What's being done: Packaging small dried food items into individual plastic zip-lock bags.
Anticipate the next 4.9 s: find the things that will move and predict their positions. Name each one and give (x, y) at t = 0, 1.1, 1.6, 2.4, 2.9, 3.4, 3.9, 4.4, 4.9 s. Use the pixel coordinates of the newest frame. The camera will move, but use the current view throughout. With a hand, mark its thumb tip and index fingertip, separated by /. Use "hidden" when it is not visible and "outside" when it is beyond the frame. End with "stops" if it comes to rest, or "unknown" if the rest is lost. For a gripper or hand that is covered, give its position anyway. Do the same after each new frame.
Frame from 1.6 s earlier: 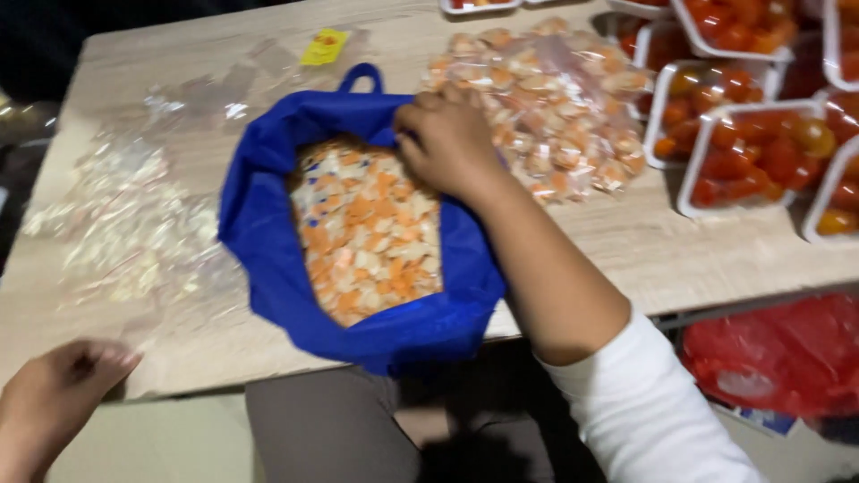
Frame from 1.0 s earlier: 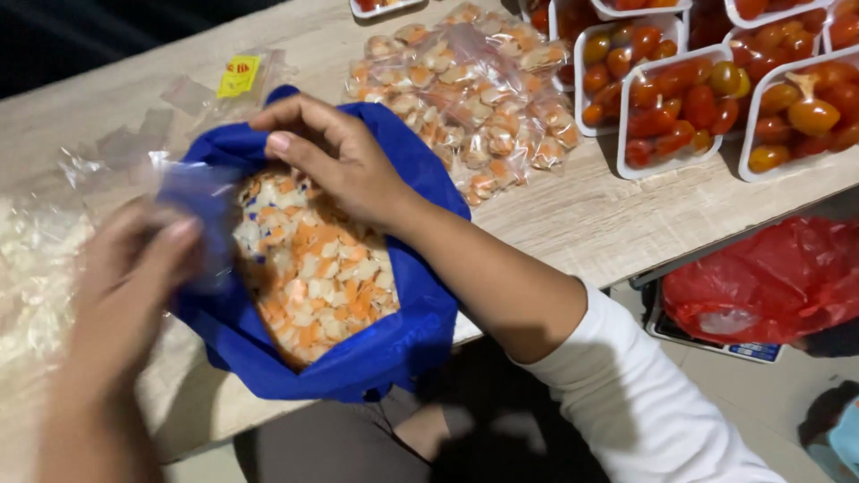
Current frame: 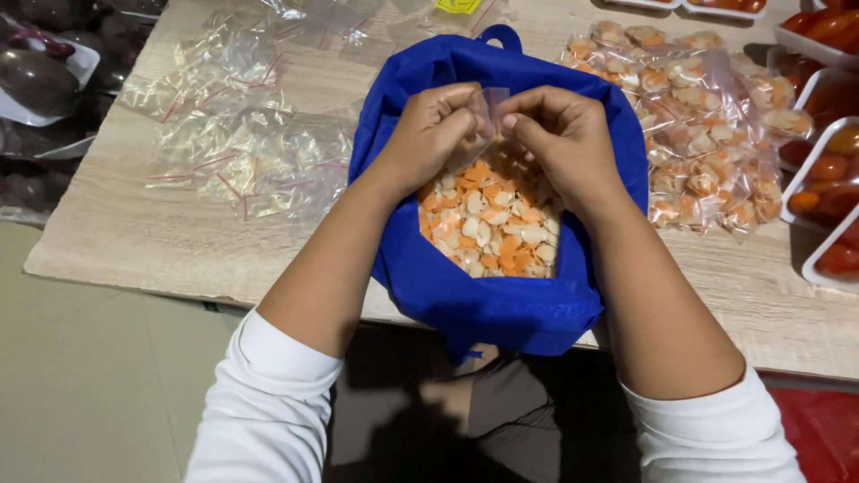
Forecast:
small clear zip-lock bag: (483, 121) (486, 121) (461, 93) (459, 83) (491, 124) (508, 156) stops
handful of dried orange and white chips: hidden hidden hidden (519, 138) (552, 133) (570, 122) (567, 121) (571, 120) (558, 135)
left hand: (471, 123)/(482, 137) (511, 135)/(505, 83) (493, 115)/(466, 60) (503, 110)/(461, 41) (512, 164)/(500, 96) (523, 188)/(514, 138) (525, 187)/(513, 132) stops
right hand: (505, 116)/(500, 115) (512, 113)/(521, 125) (503, 120)/(499, 114) (515, 121)/(520, 111) (562, 82)/(553, 97) (623, 63)/(596, 83) (606, 62)/(586, 63) (607, 57)/(588, 57) (600, 58)/(579, 58)

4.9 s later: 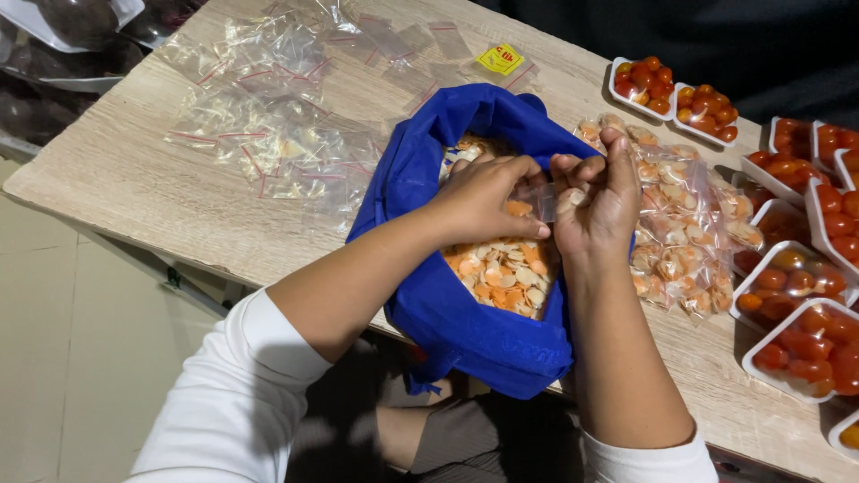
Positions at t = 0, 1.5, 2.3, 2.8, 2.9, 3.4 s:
small clear zip-lock bag: (533, 204) (500, 117) (529, 192) stops
handful of dried orange and white chips: hidden (551, 179) (574, 184) (568, 188) stops
left hand: (543, 235)/(539, 179) (524, 119)/(519, 98) (543, 219)/(537, 177) stops
right hand: (624, 139)/(606, 134) (574, 153)/(558, 151) (613, 145)/(602, 139) stops

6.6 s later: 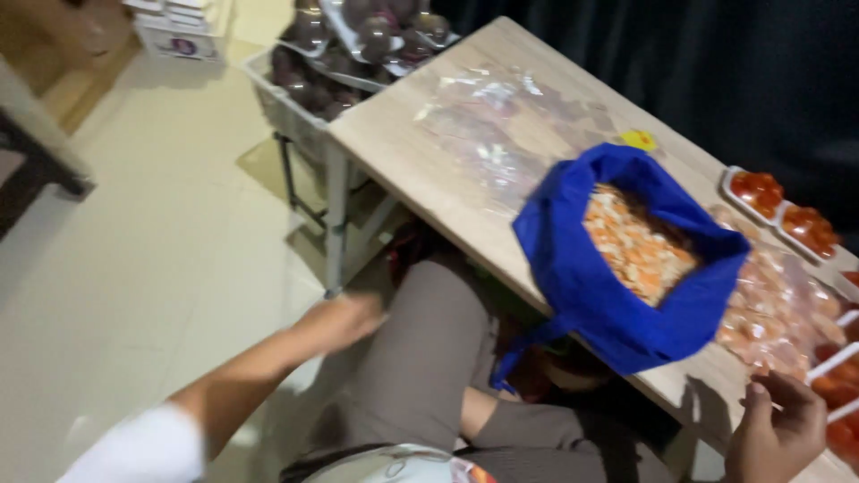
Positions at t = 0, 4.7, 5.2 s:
left hand: (372, 328)/(369, 329) (505, 218)/(515, 176) (490, 195)/(508, 173)

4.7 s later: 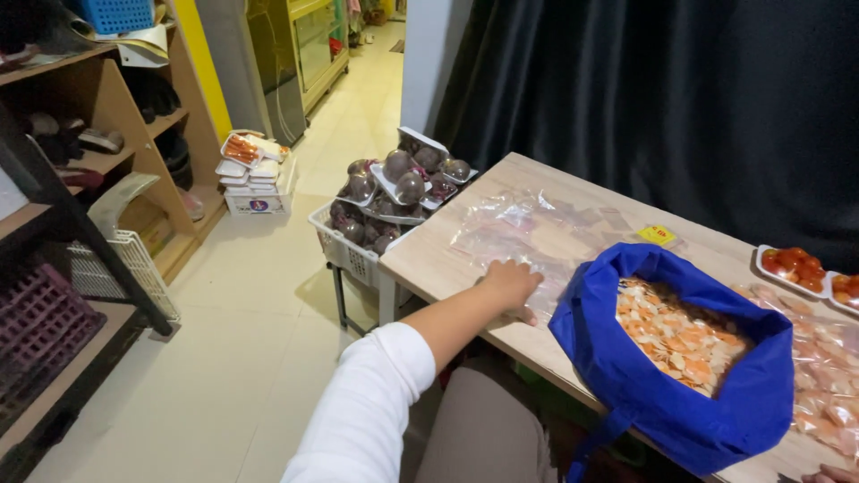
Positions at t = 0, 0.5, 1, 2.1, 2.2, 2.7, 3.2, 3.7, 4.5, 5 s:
small clear zip-lock bag: hidden (524, 286) (524, 264) (564, 456) (562, 456) (732, 378) (690, 297) stops
left hand: (532, 321)/(535, 281) (516, 301)/(529, 279) (522, 256)/(528, 251) (558, 430)/(547, 432) (556, 426)/(545, 428) (633, 304)/(621, 303) (700, 322)/(715, 276) (690, 322)/(708, 282) (698, 319)/(711, 281) (699, 320)/(710, 283)

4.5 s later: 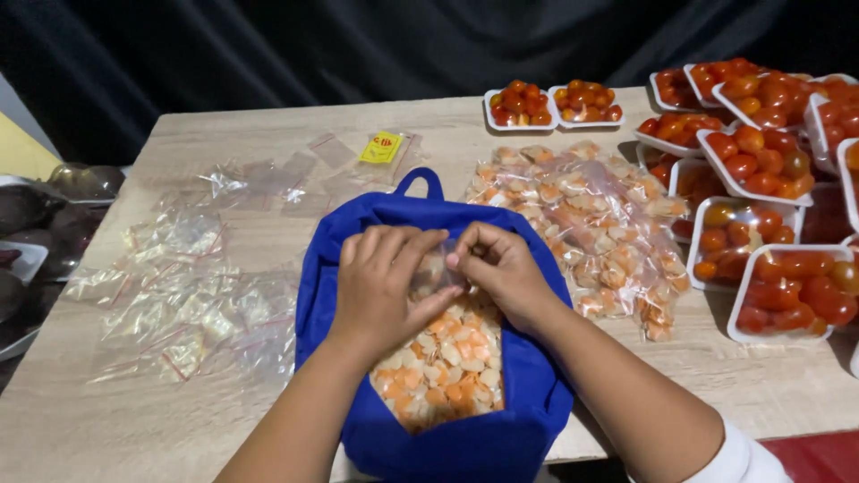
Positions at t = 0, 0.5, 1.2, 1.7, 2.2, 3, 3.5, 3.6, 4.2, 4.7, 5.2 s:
small clear zip-lock bag: (438, 268) (436, 265) (393, 251) (402, 260) (393, 261) (395, 263) (398, 265) (396, 265) (377, 261) (376, 253) hidden
left hand: (456, 289)/(443, 231) (456, 293)/(443, 238) (415, 254)/(398, 232) (425, 267)/(409, 240) (420, 268)/(402, 238) (421, 272)/(402, 241) (424, 276)/(407, 244) (423, 275)/(405, 243) (395, 252)/(384, 235) (377, 240)/(396, 234) (339, 220)/(364, 215)
right hand: (452, 253)/(453, 250) (448, 255)/(451, 240) (405, 349)/(454, 343) unknown

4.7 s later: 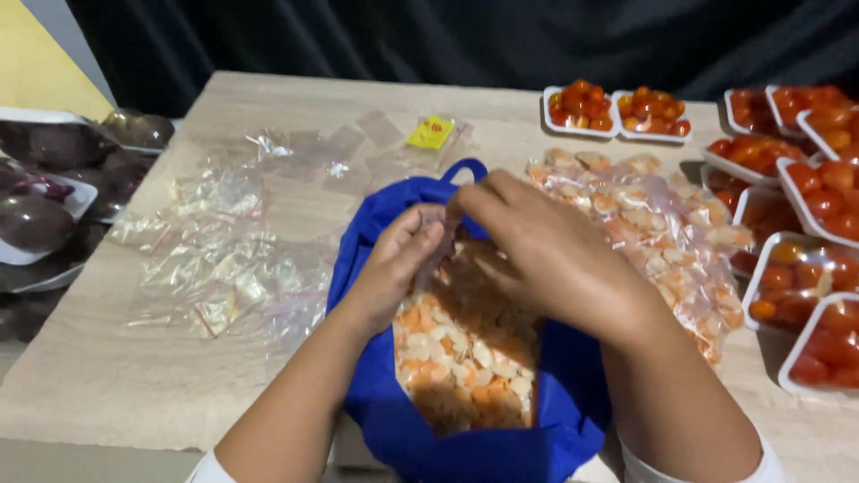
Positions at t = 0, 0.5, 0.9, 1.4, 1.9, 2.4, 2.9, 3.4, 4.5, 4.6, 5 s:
small clear zip-lock bag: (434, 241) hidden hidden hidden hidden (435, 239) (466, 267) (465, 270) (469, 275) (468, 275) (462, 275)
handful of dried orange and white chips: hidden hidden hidden hidden (488, 221) (522, 204) (537, 205) (512, 218) (524, 219) (526, 219) (518, 220)
left hand: (439, 228)/(454, 226) (402, 203)/(425, 202) (391, 199)/(414, 194) (383, 204)/(411, 197) (395, 227)/(417, 205) (451, 245)/(446, 216) (495, 292)/(482, 247) (497, 291)/(481, 249) (491, 302)/(478, 259) (489, 303)/(479, 261) (479, 306)/(474, 261)
right hand: (474, 257)/(461, 217) (469, 270)/(463, 242) (440, 284)/(448, 258) (431, 323)/(409, 306) (482, 187)/(471, 185) (511, 147)/(511, 158) (543, 136)/(539, 164) (521, 146)/(517, 175) (528, 157)/(533, 185) stops

